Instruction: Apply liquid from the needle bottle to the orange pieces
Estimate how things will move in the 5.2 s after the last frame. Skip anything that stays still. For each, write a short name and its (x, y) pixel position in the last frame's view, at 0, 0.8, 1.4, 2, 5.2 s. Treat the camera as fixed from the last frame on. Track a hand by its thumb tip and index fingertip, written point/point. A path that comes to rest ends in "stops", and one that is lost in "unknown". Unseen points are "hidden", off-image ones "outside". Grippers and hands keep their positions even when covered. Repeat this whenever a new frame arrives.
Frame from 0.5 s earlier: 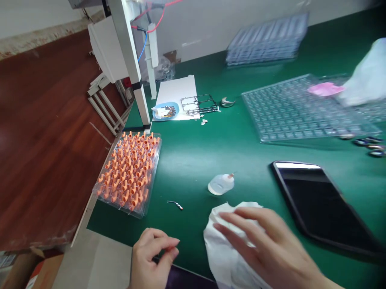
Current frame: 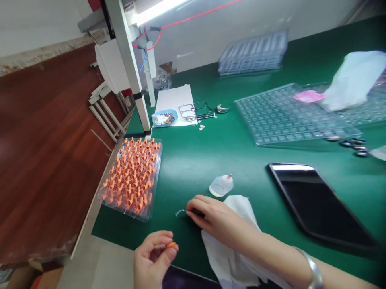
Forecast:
orange earbud shell: (172, 246) (185, 252) (187, 251) (196, 256) (225, 270)
small metal part with thin wire: (183, 211) (198, 242) (198, 245) hidden hidden
left hand: (174, 247)/(171, 243) (193, 259)/(186, 254) (191, 259)/(188, 256) (195, 258)/(195, 263) (219, 277)/(221, 270)
right hand: (184, 211)/(186, 213) (209, 243)/(203, 251) (215, 251)/(203, 252) (199, 257)/(194, 254) unknown

